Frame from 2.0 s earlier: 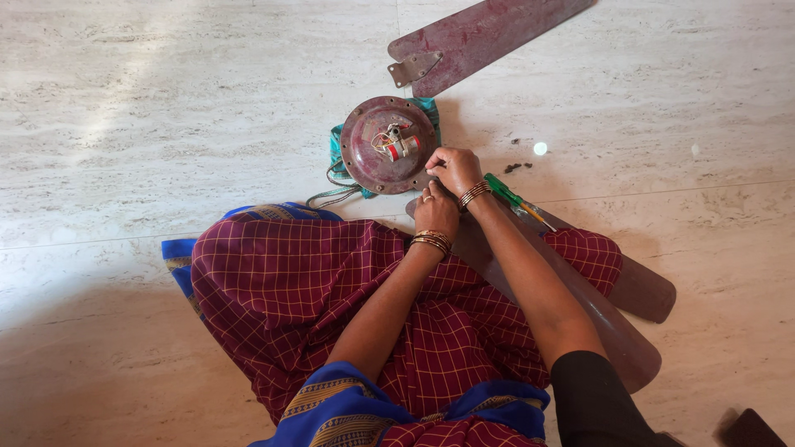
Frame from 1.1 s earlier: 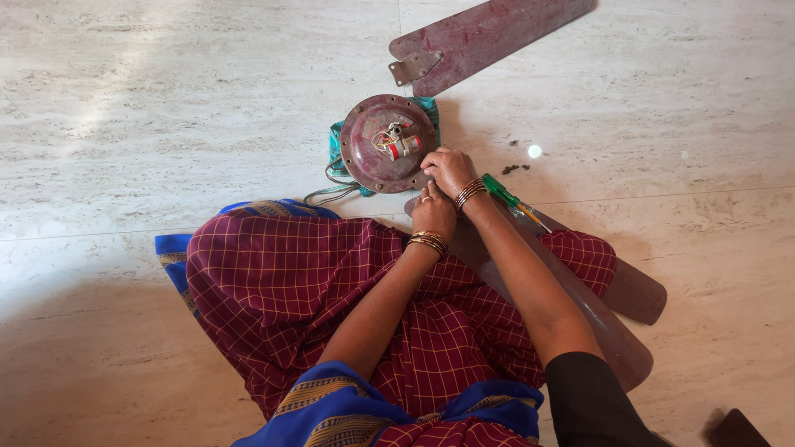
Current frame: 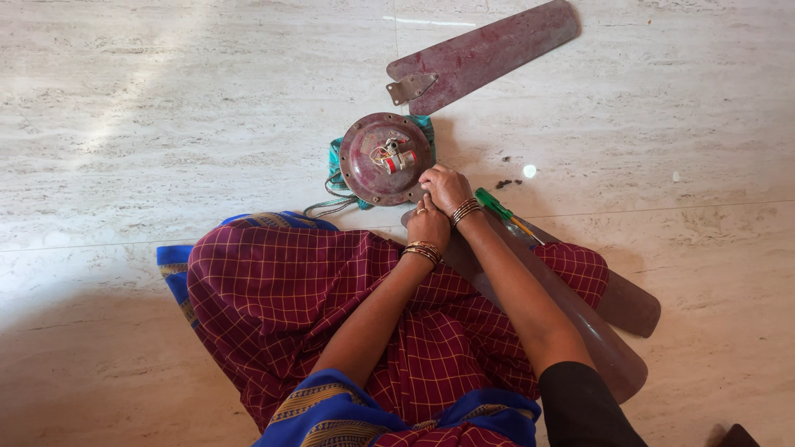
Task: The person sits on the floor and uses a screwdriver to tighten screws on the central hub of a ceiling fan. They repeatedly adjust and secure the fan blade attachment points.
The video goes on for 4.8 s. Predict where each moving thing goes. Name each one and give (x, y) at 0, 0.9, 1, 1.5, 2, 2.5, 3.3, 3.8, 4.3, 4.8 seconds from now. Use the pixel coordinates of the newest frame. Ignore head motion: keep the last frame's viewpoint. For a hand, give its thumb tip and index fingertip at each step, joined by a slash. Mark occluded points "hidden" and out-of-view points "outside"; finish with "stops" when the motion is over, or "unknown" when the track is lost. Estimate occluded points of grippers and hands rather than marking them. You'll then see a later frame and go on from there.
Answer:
maroon fan blade: (532, 293) (517, 299) (516, 299) (514, 294) (511, 288) stops
left hand: (440, 215)/(431, 208) (428, 219)/(423, 214) (427, 220)/(422, 214) (424, 216)/(417, 209) (423, 213)/(417, 213) (419, 209)/(413, 204) stops
right hand: (423, 184)/(423, 181) (416, 185)/(417, 184) (414, 186)/(416, 185) (412, 187)/(414, 184) (408, 183)/(408, 181) (410, 179)/(409, 176) (406, 179)/(403, 177) (405, 180)/(408, 178) (407, 178)/(406, 177) (405, 180)/(415, 179)

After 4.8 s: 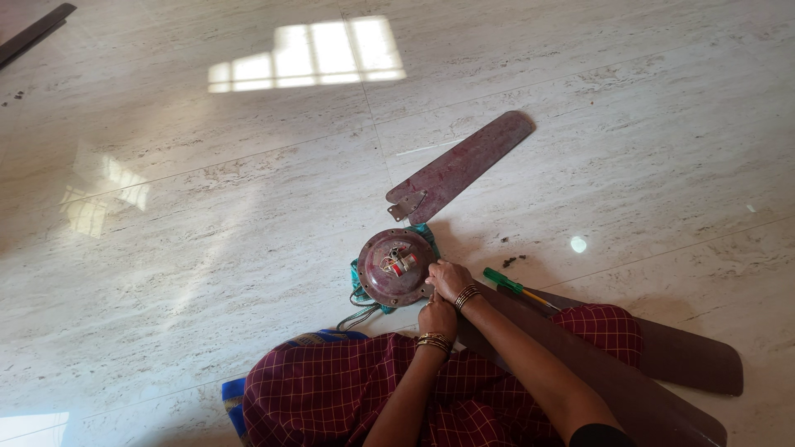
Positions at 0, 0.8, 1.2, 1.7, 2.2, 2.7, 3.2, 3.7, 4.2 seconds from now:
maroon fan blade: (564, 364) (566, 365) (566, 367) (572, 365) (580, 366) (575, 358) stops
left hand: (446, 306)/(442, 303) (449, 311)/(446, 309) (450, 309)/(447, 309) (449, 306)/(444, 303) (456, 306)/(450, 300) (476, 317)/(452, 298) (434, 319)/(429, 320) (443, 327)/(447, 336) (445, 333)/(448, 343)
right hand: (426, 279)/(435, 276) (423, 284)/(435, 276) (427, 284)/(431, 281) (430, 284)/(433, 281) (439, 279)/(437, 277) (484, 272)/(491, 277) (483, 290)/(497, 296) (488, 294)/(502, 300) (489, 300)/(504, 306)

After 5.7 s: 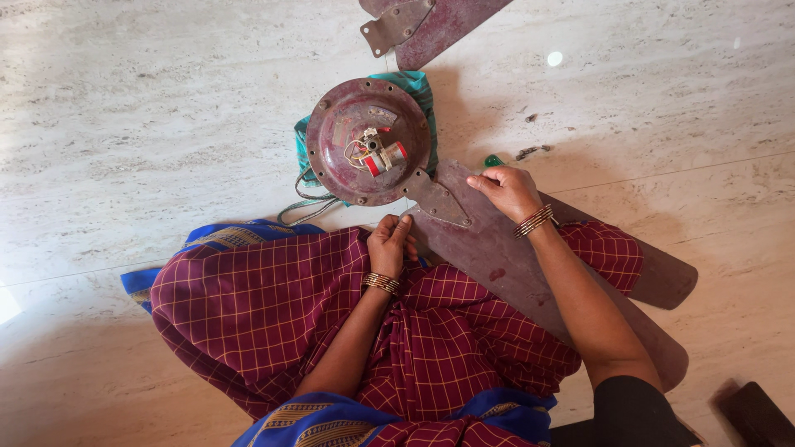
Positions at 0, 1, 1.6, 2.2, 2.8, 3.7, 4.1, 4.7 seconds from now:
left hand: (407, 217)/(410, 227) (407, 215)/(389, 210) (466, 217)/(434, 185) (467, 214)/(433, 178) (461, 206)/(432, 178) (458, 202)/(436, 176) (459, 202)/(435, 176) (453, 199)/(434, 180)
right hand: (469, 181)/(483, 189) (466, 176)/(483, 181) (463, 175)/(478, 176) (437, 167)/(432, 161) (421, 161)/(419, 158) (416, 159)/(413, 158) stops

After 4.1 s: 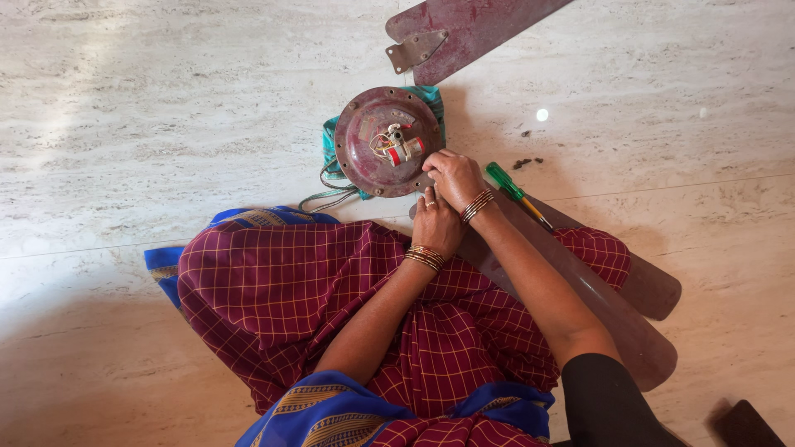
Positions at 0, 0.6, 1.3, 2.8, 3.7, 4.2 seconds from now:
right hand: (430, 171)/(428, 167) (431, 168)/(429, 166) (433, 160)/(439, 156) stops

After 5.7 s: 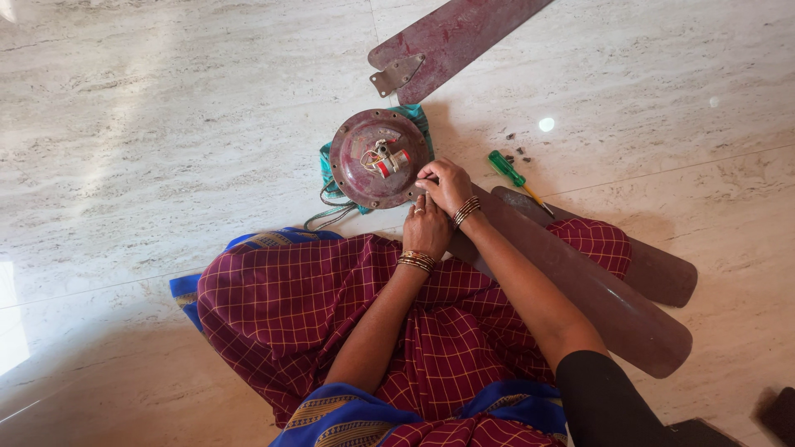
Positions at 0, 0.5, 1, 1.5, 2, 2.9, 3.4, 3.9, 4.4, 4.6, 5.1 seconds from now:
green-handled screwdriver: (519, 181) (519, 181) (519, 181) (518, 174) (520, 137) (448, 160) (447, 162) (444, 162) (442, 163) (438, 169) (444, 165)
right hand: (418, 183)/(423, 177) (418, 183)/(425, 177) (426, 179)/(424, 164) (503, 173)/(515, 164) (515, 146)/(530, 135) (458, 160)/(462, 137) (454, 164)/(458, 136) (454, 165)/(454, 134) (440, 169)/(450, 137) (438, 174)/(443, 144) (446, 168)/(455, 141)

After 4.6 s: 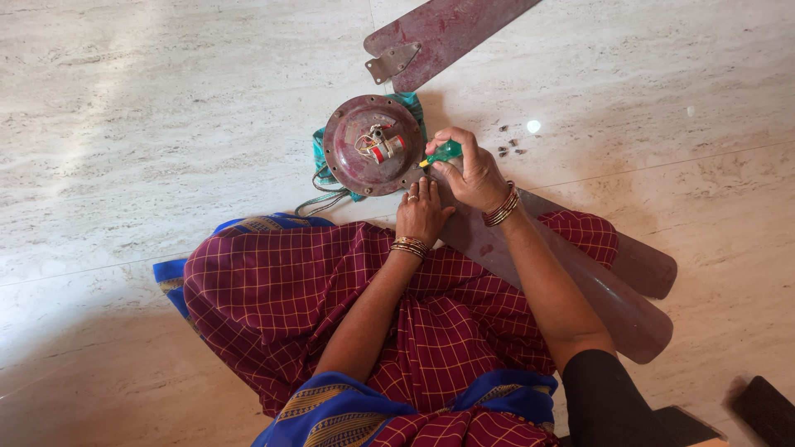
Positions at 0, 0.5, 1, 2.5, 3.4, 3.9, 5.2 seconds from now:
green-handled screwdriver: (439, 155) (445, 151) (443, 150) (462, 140) (500, 130) (501, 126) (548, 131)
small metal screw: (419, 168) (418, 167) (418, 165) (418, 160) (445, 152) (453, 146) hidden
right hand: (435, 162)/(443, 131) (444, 156)/(455, 128) (444, 154)/(454, 126) (465, 141)/(486, 111) (500, 127)/(524, 104) (499, 125)/(522, 103) (548, 123)/(577, 110)

